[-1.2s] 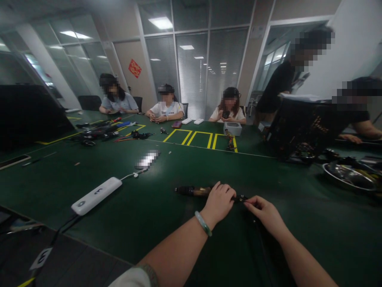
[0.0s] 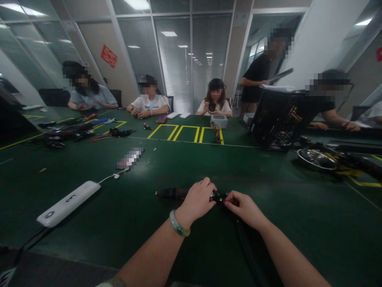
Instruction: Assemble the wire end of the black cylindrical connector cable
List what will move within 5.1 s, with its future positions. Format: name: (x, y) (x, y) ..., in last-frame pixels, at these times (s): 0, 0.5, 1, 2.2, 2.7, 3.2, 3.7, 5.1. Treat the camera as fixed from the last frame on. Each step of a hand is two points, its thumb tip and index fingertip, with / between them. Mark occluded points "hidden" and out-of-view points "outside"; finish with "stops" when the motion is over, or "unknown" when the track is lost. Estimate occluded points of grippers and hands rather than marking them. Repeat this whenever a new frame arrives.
left hand: (215, 201)/(216, 191) (218, 203)/(219, 198) (218, 200)/(220, 198) (222, 199)/(225, 198) (222, 199)/(225, 198) (222, 199)/(224, 199) (222, 198)/(225, 198) (221, 197)/(223, 196)

